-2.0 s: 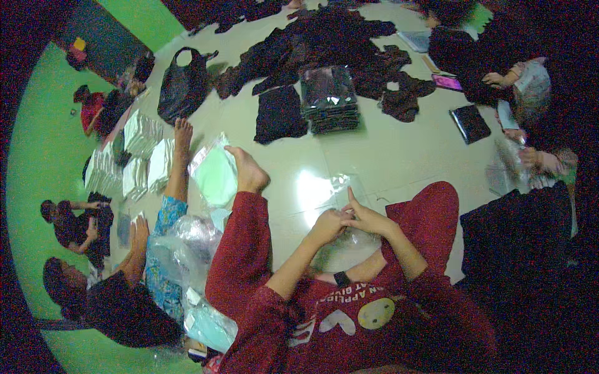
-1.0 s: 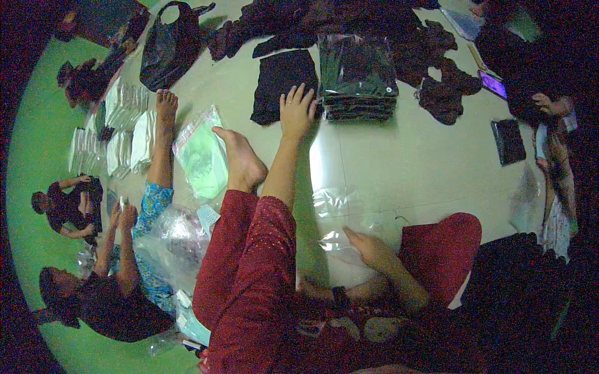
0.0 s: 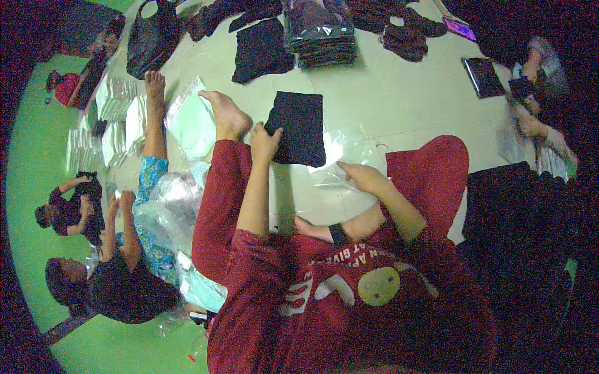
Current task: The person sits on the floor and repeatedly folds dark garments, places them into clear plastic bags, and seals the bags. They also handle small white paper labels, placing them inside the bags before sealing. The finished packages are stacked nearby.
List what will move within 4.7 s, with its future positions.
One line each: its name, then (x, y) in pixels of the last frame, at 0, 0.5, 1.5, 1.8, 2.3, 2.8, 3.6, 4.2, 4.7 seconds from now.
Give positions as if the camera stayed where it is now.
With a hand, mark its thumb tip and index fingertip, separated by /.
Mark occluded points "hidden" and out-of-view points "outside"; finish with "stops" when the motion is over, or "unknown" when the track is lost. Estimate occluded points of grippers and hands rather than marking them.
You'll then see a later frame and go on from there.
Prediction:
clear plastic bag: (343, 159) (341, 158) (338, 158) (338, 157) (337, 160) (337, 166) (331, 159) (323, 143) (330, 141)
folded black garment: (298, 129) (297, 130) (313, 128) (313, 132) (317, 132) (325, 136) (314, 136) (341, 220) (327, 212)
left hand: (280, 128)/(262, 122) (276, 138)/(270, 130) (317, 160)/(305, 138) (310, 157)/(301, 140) (316, 164)/(303, 140) (319, 171)/(311, 145) (301, 163)/(295, 147) (304, 236)/(315, 217) (306, 223)/(310, 208)
right hand: (356, 178)/(338, 163) (348, 176)/(335, 162) (346, 175)/(333, 161) (349, 173)/(334, 161) (347, 173)/(334, 161) (348, 174)/(333, 162) (347, 174)/(333, 161) (344, 169)/(330, 154) (348, 150)/(328, 136)

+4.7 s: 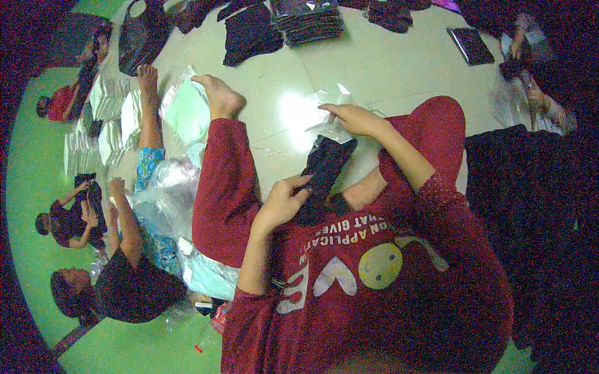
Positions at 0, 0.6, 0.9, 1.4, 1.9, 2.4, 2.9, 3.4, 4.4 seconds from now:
clear plastic bag: (323, 112) (308, 103) (306, 99) (295, 90) (303, 92) (305, 90) (303, 89) (300, 87) (305, 94)
folded black garment: (324, 173) (308, 162) (307, 154) (313, 136) (320, 132) (322, 129) (307, 117) (301, 98) (305, 99)
left hand: (305, 191)/(308, 176) (302, 175)/(300, 165) (299, 163)/(295, 154) (310, 148)/(304, 140) (325, 149)/(318, 139) (327, 141)/(319, 133) (307, 133)/(303, 124) (308, 119)/(299, 109) (329, 130)/(327, 114)
right hand: (342, 120)/(320, 108) (315, 124)/(298, 112) (310, 114)/(297, 93) (338, 111)/(342, 90) (337, 123)/(341, 121) (340, 121)/(343, 118) (330, 133)/(330, 128) (331, 132)/(332, 131) (340, 134)/(333, 128)

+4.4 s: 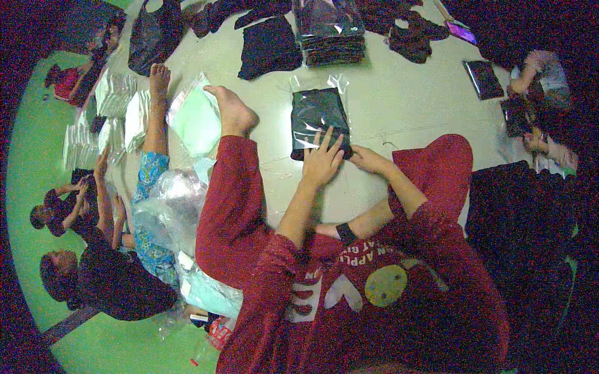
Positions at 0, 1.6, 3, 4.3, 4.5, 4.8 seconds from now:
clear plastic bag: (319, 116) (316, 130) (319, 120) (307, 111) stops
folded black garment: (319, 122) (316, 133) (319, 119) (306, 107) stops
left hand: (342, 157)/(340, 140) (284, 156)/(283, 163) (342, 110)/(322, 89) (350, 151)/(344, 148) (348, 150)/(345, 143) (346, 149)/(345, 142)
right hand: (350, 160)/(344, 153) (350, 149)/(346, 146) (357, 158)/(358, 157) (328, 140)/(328, 105) (331, 139)/(327, 104) (334, 139)/(327, 105)

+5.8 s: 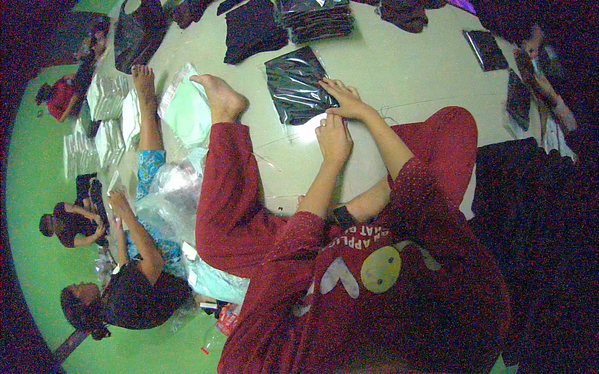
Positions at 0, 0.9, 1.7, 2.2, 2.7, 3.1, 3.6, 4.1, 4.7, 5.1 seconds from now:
clear plastic bag: (299, 90) (298, 90) (302, 92) (301, 92) (309, 164) (297, 149) (297, 107) (310, 96) stops
folded black garment: (299, 85) (298, 85) (302, 88) (301, 92) (309, 164) (297, 149) (297, 105) (310, 96) stops
left hand: (343, 124)/(339, 120) (345, 123)/(338, 120) (211, 166)/(204, 159) (284, 128)/(285, 120) (226, 165)/(226, 161) (227, 188)/(222, 180) (229, 98)/(232, 93) (287, 133)/(285, 133) (291, 134)/(284, 120) (345, 127)/(341, 107)
right hand: (329, 116)/(320, 83) (328, 115)/(320, 83) (339, 95)/(330, 70) (379, 83)/(372, 54) (394, 126)/(371, 66) (374, 138)/(349, 99) (339, 80)/(339, 79) (343, 113)/(346, 115) (343, 117)/(344, 117) (351, 121)/(347, 119)

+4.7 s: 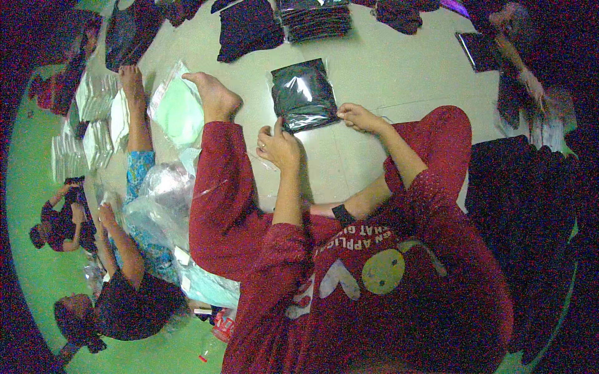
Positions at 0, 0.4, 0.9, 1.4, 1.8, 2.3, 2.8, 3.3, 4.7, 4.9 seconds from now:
clear plastic bag: (304, 95) (305, 96) (301, 97) (318, 124) (316, 128) stops
folded black garment: (304, 95) (305, 96) (301, 97) (318, 124) (316, 128) stops
left hand: (285, 133)/(278, 120) (339, 126)/(335, 106) (310, 138)/(310, 123) (297, 99)/(289, 86) (350, 129)/(327, 107) (333, 130)/(316, 112) (333, 126)/(318, 108) (201, 76)/(198, 71) (228, 79)/(197, 73) (227, 82)/(197, 74)
right hand: (337, 116)/(338, 116) (345, 120)/(340, 119) (380, 118)/(372, 100) (371, 111)/(366, 93) (346, 92)/(339, 77) (303, 134)/(297, 117) (318, 120)/(310, 106) (358, 112)/(356, 95) (369, 112)/(359, 100) (370, 112)/(359, 102)

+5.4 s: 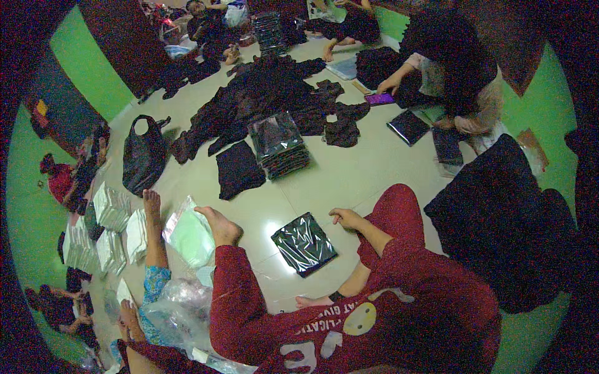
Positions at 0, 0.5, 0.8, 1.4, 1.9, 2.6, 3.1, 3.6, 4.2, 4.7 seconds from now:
left hand: (233, 219)/(204, 206) (225, 215)/(211, 206) (228, 220)/(209, 207) (222, 221)/(209, 210) (226, 218)/(217, 210) (318, 233)/(296, 223) (319, 237)/(297, 227) stops

